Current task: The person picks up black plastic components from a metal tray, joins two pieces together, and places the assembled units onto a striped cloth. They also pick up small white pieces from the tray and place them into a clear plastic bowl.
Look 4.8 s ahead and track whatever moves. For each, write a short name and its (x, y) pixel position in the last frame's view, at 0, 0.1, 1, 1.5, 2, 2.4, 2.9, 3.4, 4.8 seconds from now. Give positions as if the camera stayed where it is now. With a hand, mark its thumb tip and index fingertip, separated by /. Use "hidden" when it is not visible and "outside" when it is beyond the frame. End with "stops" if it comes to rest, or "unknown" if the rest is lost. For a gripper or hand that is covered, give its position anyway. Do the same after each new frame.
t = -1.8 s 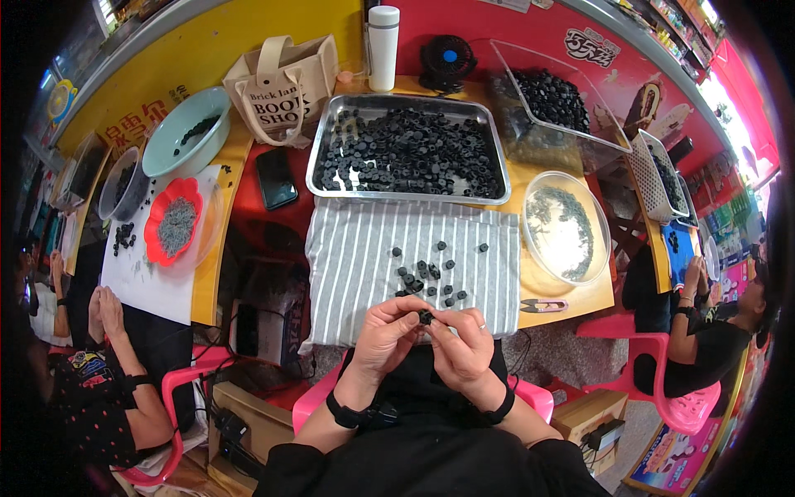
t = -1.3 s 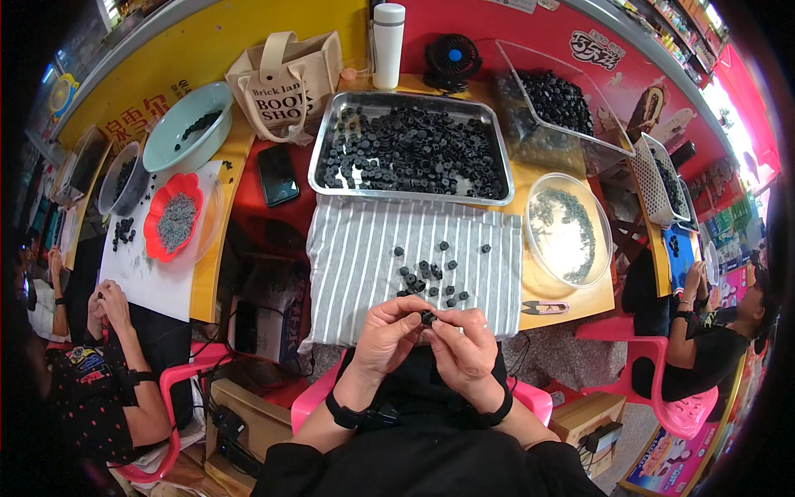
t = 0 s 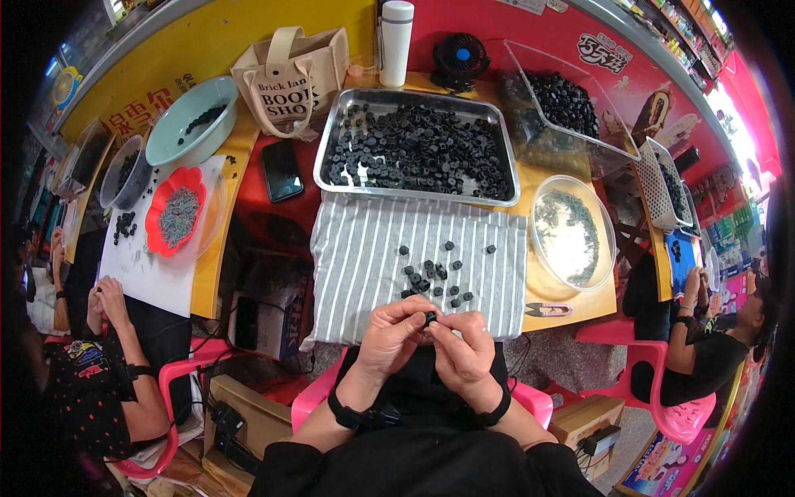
round black plastic cap: (491, 248) (491, 248) (491, 248) (491, 248) (491, 248) (483, 256) (480, 275) (477, 296) (477, 296)
left hand: (420, 315)/(432, 310) (419, 315)/(432, 310) (430, 323)/(439, 309) (428, 318)/(431, 292) (436, 322)/(443, 305) (440, 322)/(448, 318) (433, 319)/(442, 312) (432, 319)/(440, 312) (437, 320)/(446, 313)
right hand: (435, 331)/(434, 325) (433, 331)/(433, 326) (430, 321)/(438, 305) (436, 319)/(433, 299) (588, 130)/(595, 118) (492, 260)/(488, 253) (495, 289)/(486, 283) (554, 241)/(555, 238) (492, 286)/(489, 279)

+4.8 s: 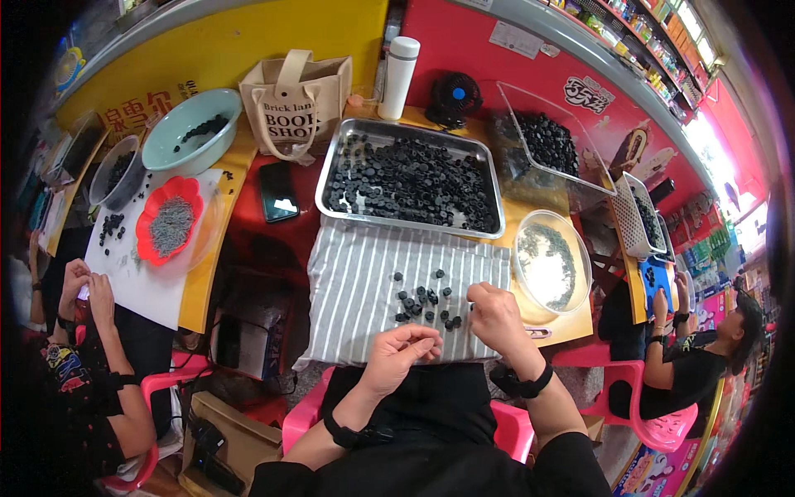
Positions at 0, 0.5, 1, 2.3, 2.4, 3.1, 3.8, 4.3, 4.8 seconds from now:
left hand: (427, 341)/(435, 334) (427, 328)/(433, 322) (407, 194)/(412, 172) (395, 185)/(386, 190) (394, 183)/(386, 191) (385, 198)/(383, 188) (398, 215)/(392, 208) (383, 165)/(387, 173) (386, 187)/(382, 194)

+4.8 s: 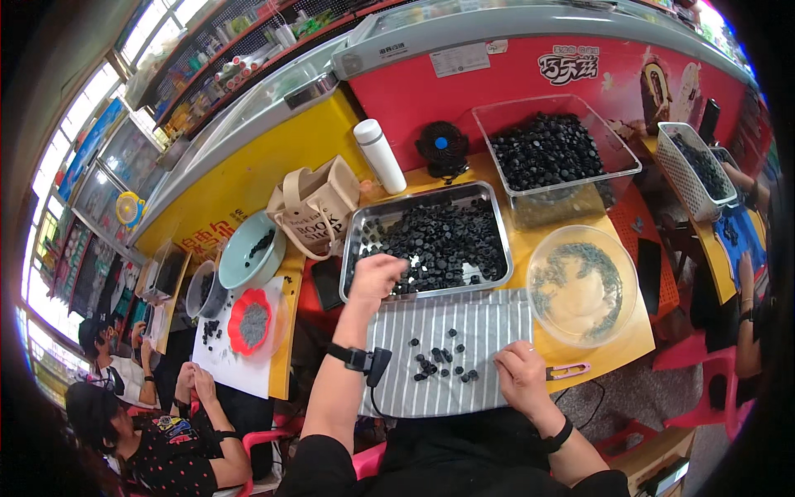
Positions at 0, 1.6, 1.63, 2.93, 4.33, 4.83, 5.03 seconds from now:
handful of black plastic caps: hidden hidden hidden (399, 264) hidden hidden (386, 247)
left hand: (400, 262)/(402, 268) (436, 328)/(433, 319) (435, 324)/(433, 314) (406, 245)/(407, 255) (414, 268)/(413, 263) (432, 247)/(433, 245) (388, 226)/(399, 233)

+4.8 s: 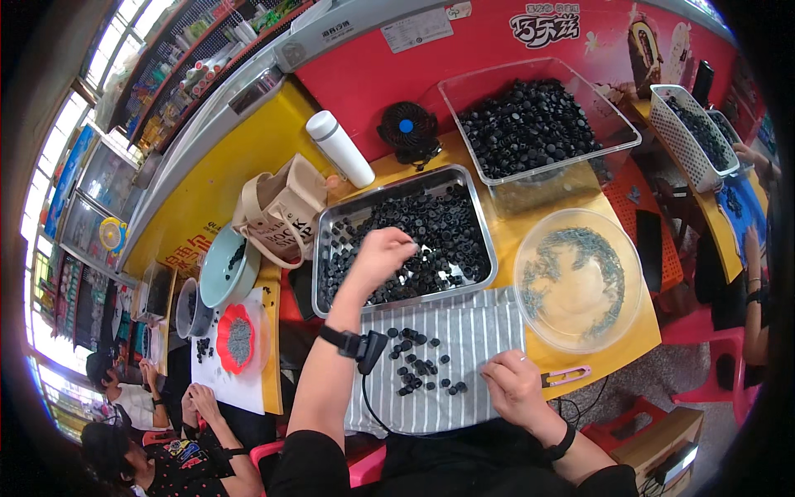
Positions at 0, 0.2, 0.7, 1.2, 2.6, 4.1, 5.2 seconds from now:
handful of black plastic caps: hidden (354, 255) (375, 251) (393, 247) hidden (400, 260) (368, 285)
left hand: (407, 246)/(408, 243) (353, 230)/(366, 237) (399, 243)/(400, 235) (394, 250)/(392, 242) (399, 245)/(394, 246) (405, 265)/(407, 258) (383, 265)/(377, 265)

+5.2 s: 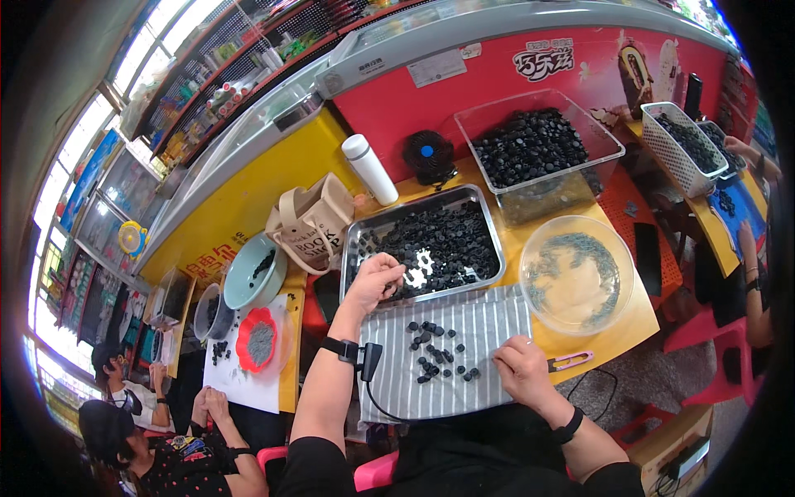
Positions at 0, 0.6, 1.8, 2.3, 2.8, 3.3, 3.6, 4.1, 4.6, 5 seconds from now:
handful of black plastic caps: (389, 287) hidden hidden hidden (404, 355) stops
handful of black plastic caps: hidden hidden hidden hidden hidden (398, 279) (356, 276) (355, 276) (355, 277) (350, 283)
left hand: (403, 269)/(397, 270) (432, 274)/(422, 271) (420, 336)/(413, 338) (421, 345)/(415, 345) (407, 287)/(407, 279) (392, 273)/(397, 267) (359, 255)/(366, 256) (402, 285)/(397, 279) (350, 250)/(360, 260) (385, 280)/(380, 274)

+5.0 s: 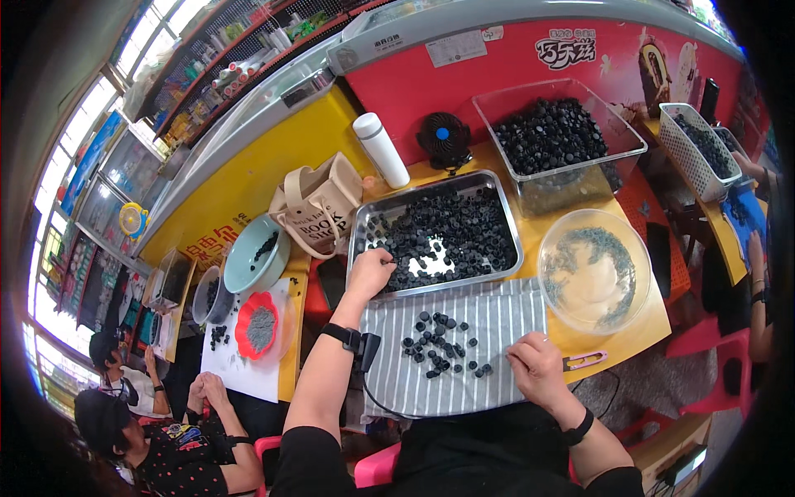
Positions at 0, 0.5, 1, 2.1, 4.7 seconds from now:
handful of black plastic caps: (359, 268) (353, 275) (371, 278) hidden (414, 356)
left hand: (394, 266)/(388, 260) (361, 255)/(369, 257) (383, 256)/(385, 265) (385, 237)/(383, 245) (412, 434)/(419, 423)
right hand: (514, 356)/(513, 354) (514, 356)/(515, 354) (514, 356)/(514, 354) (515, 359)/(514, 357) (500, 389)/(498, 378)

